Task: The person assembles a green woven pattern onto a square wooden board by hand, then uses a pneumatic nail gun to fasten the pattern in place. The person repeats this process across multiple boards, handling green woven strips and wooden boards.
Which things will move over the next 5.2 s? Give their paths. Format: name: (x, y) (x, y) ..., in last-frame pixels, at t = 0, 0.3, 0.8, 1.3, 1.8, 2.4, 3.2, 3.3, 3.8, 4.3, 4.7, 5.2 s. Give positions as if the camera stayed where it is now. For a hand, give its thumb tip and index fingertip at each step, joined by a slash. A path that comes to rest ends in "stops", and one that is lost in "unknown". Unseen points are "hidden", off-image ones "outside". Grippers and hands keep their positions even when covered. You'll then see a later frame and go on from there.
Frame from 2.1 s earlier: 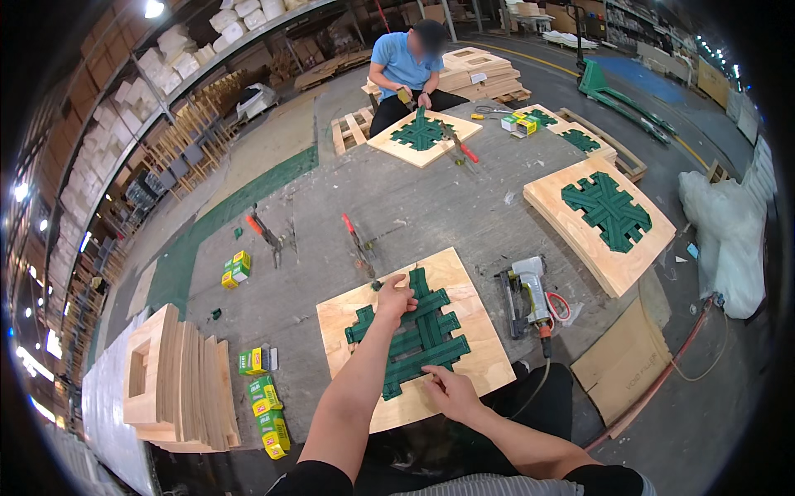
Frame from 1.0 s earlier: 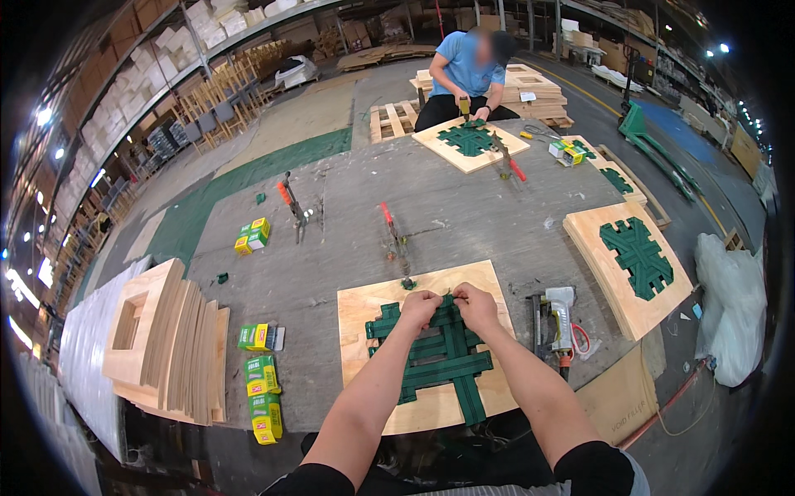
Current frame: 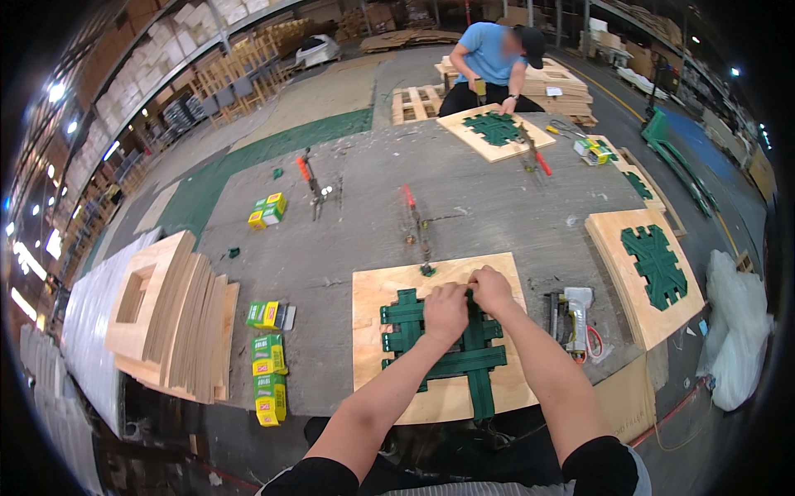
pneumatic nail gun: (573, 319) (573, 319) (573, 319) (573, 319) (573, 319) (569, 318) (479, 301) (480, 301) (481, 301) (478, 300) (476, 301) (484, 301)
right hand: (472, 284)/(472, 283) (474, 274)/(474, 272) (467, 285)/(470, 280) (466, 283)/(469, 279) (543, 269)/(545, 271) (570, 312)/(581, 305) (471, 284)/(478, 280) (473, 285)/(479, 279) (472, 287)/(479, 278) (468, 287)/(475, 279) (465, 289)/(470, 281) (471, 291)/(476, 283)

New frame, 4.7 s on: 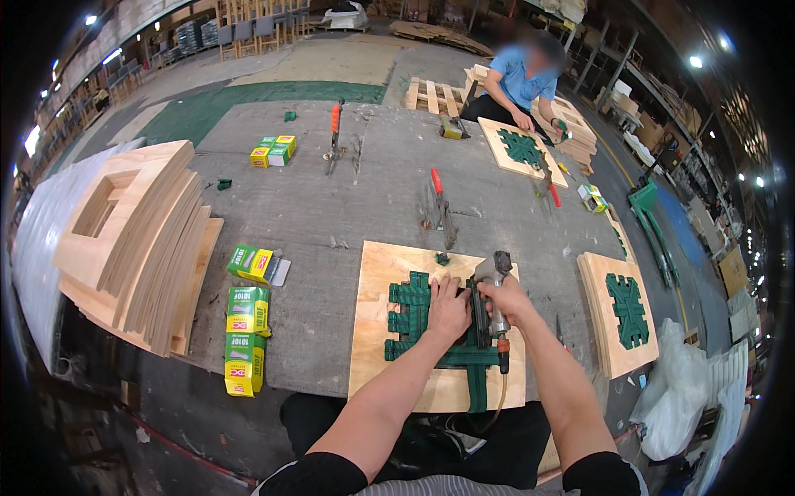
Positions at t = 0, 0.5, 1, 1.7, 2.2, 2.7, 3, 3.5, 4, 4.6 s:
square wooden board with green webbing: (437, 326) (437, 326) (437, 326) (437, 326) (454, 334) (455, 330) (445, 331) stops
green webbing strip: (476, 360) (477, 358) (477, 357) (465, 368) (459, 375) (466, 395) (456, 406) (465, 392) (474, 388) (465, 400)
pneumatic nail gun: (492, 299) (497, 301) (501, 302) (520, 331) (534, 325) stops
left hand: (468, 301)/(469, 287) (469, 300)/(469, 287) (470, 300)/(471, 289) (450, 317)/(449, 313) (469, 415)/(457, 402) (470, 436)/(469, 445) (460, 449)/(448, 458) (452, 401)/(486, 371) (460, 406)/(489, 378) (454, 406)/(483, 389)
right hand: (478, 285)/(482, 280) (482, 289)/(486, 283) (486, 287)/(490, 284) (520, 306)/(528, 313) (527, 357)/(529, 348) (479, 370)/(455, 377) (462, 368)/(449, 375) (468, 382)/(459, 391) (475, 401)/(466, 410) (468, 414)/(458, 424)

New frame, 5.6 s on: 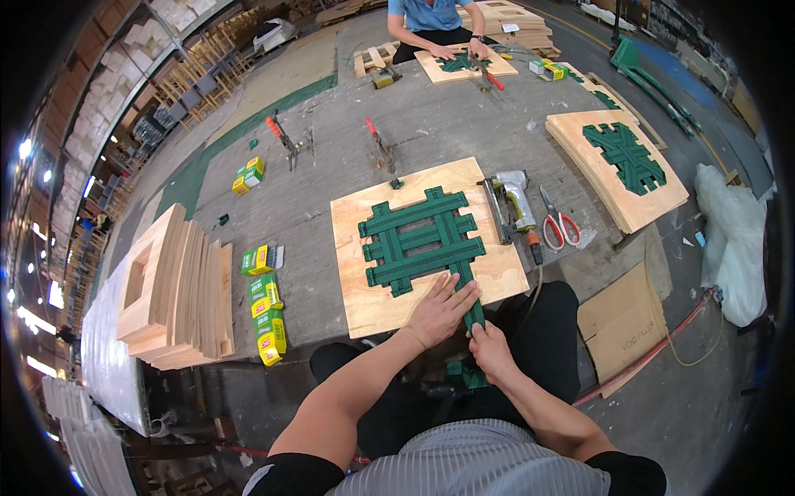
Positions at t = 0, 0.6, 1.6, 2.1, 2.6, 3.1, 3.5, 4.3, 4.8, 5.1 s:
green webbing strip: (472, 306) (465, 285) (468, 296) (485, 286) (488, 287) (495, 286) (490, 286) (485, 279) (478, 304) (449, 292)
pneumatic nail gun: (512, 207) (512, 207) (512, 207) (524, 211) (516, 251) (494, 291) (491, 293) (479, 303) (519, 306) (506, 299)
left hand: (462, 314)/(478, 289) (457, 334)/(477, 304) (477, 315)/(475, 296) (477, 310)/(477, 287) (489, 307)/(484, 286) (490, 312)/(486, 292) (491, 311)/(487, 293) (486, 308)/(482, 299) (477, 316)/(487, 320) (449, 250)/(461, 256)
right hand: (474, 324)/(469, 336) (471, 316)/(468, 329) (484, 328)/(486, 333) (520, 209)/(531, 200) (505, 228)/(516, 229) (481, 290)/(488, 283) (478, 295)/(485, 286) (467, 302)/(473, 296) (507, 293)/(513, 288) (491, 289)/(496, 286)

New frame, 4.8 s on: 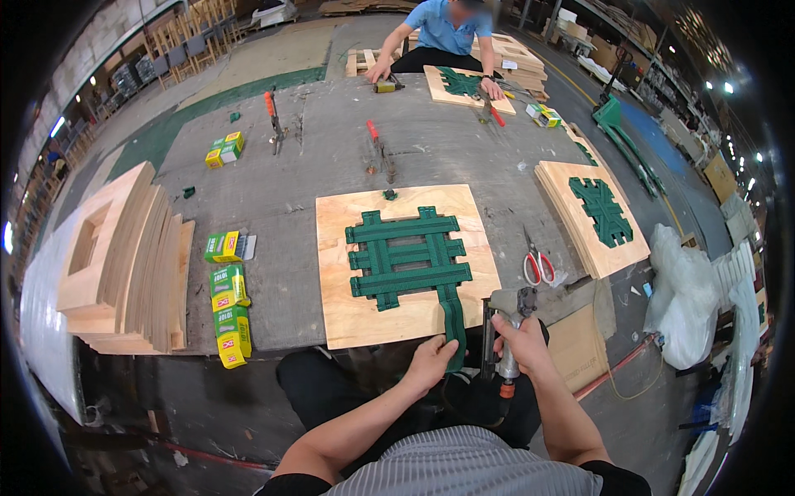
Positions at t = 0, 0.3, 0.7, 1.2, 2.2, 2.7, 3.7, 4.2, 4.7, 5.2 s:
green webbing strip: (453, 326) (430, 311) (430, 307) (431, 306) (425, 311) (447, 296) (447, 297) (424, 307) stops
pneumatic nail gun: (506, 332) (495, 325) (479, 317) (475, 317) (483, 318) (496, 248) (497, 231) stops
red and white scissors: (535, 260) (535, 260) (535, 260) (535, 260) (535, 260) (535, 260) (532, 257) (516, 293) (487, 298) (480, 301)
left hand: (456, 338)/(463, 342) (439, 271)/(448, 278) (439, 260)/(449, 269) (439, 260)/(450, 269) (436, 266)/(441, 274) (451, 309)/(444, 310) (449, 305)/(444, 305) (429, 264)/(434, 273) (431, 268)/(434, 275) (431, 272)/(435, 280)
right hand: (493, 319)/(496, 316) (479, 314)/(481, 311) (461, 310)/(469, 306) (459, 312)/(466, 307) (481, 304)/(480, 304) (489, 225)/(485, 234) (526, 272)/(536, 253) (502, 307)/(504, 284) (481, 308)/(478, 289) (471, 313)/(467, 290)

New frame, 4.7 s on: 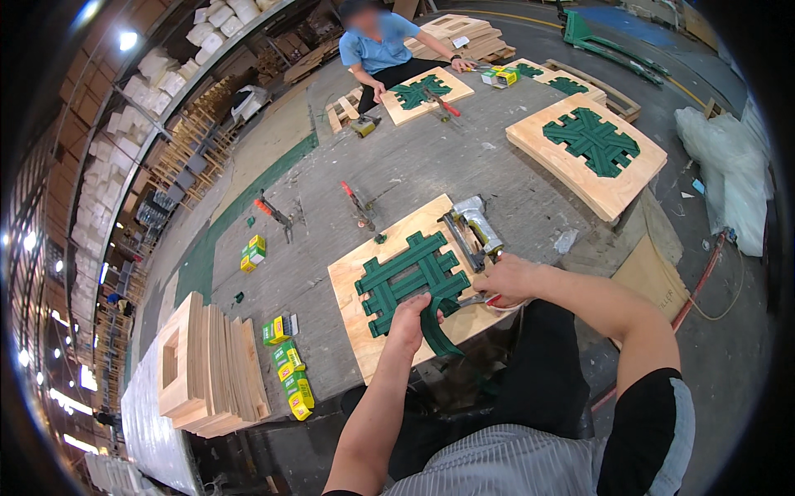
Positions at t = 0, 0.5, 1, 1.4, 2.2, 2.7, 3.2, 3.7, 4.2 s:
green webbing strip: (434, 327) (432, 327) (364, 387) (373, 383) (389, 384) (402, 381) (402, 382) (384, 324) (438, 324)
pneumatic nail gun: (472, 231) (472, 231) (472, 231) (470, 233) (511, 219) stops
red and white scissors: (486, 299) (479, 304) (543, 235) stops
left hand: (427, 292)/(435, 295) (427, 295)/(435, 300) (354, 376)/(360, 375) (368, 380)/(374, 380) (387, 387)/(389, 387) (400, 384)/(401, 381) (398, 383)/(400, 377) (349, 309)/(351, 303) (407, 288)/(404, 282)
right hand: (494, 307)/(486, 290) (485, 316)/(475, 296) (544, 250)/(550, 233) (485, 237)/(494, 226) (491, 259)/(492, 245) (465, 294)/(467, 285) (453, 318)/(452, 314) (428, 362)/(431, 361) (461, 354)/(461, 352)

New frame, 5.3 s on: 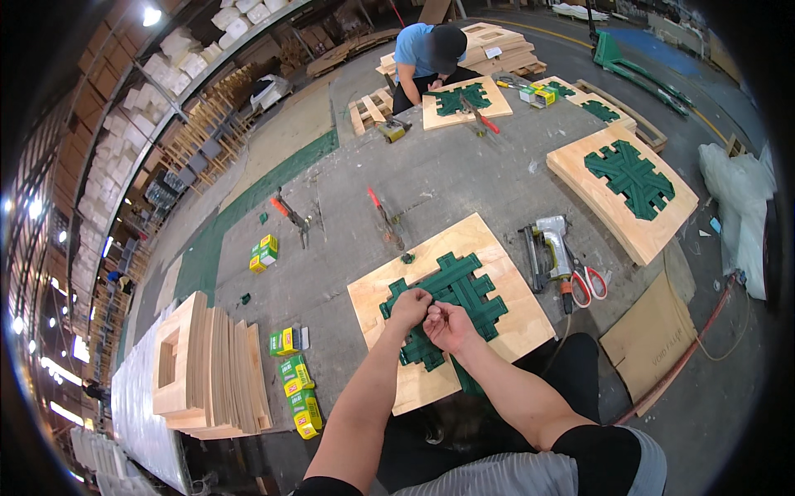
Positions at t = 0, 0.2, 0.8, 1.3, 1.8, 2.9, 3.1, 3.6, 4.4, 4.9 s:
green webbing strip: (445, 342) (444, 335) (445, 327) (450, 335) (459, 337) (463, 333) (461, 334) (459, 333) (461, 331) (467, 332)
pneumatic nail gun: (548, 253) (548, 253) (548, 253) (548, 253) (548, 253) (548, 253) (548, 253) (548, 253) (535, 233) (455, 273)
left hand: (430, 297)/(429, 299) (428, 295)/(428, 300) (419, 278)/(412, 273) (420, 283)/(421, 286) (421, 289)/(424, 292) (432, 300)/(425, 284) (434, 296)/(424, 277) (428, 297)/(417, 279) (433, 291)/(421, 273) (438, 290)/(426, 272)
right hand: (437, 301)/(437, 306) (438, 309)/(433, 312) (450, 350)/(449, 343) (454, 331)/(452, 332) (434, 291)/(433, 283) (431, 268)/(431, 267) (428, 270)/(429, 267) (524, 227)/(533, 223) (526, 228)/(533, 215) (430, 263)/(437, 261)

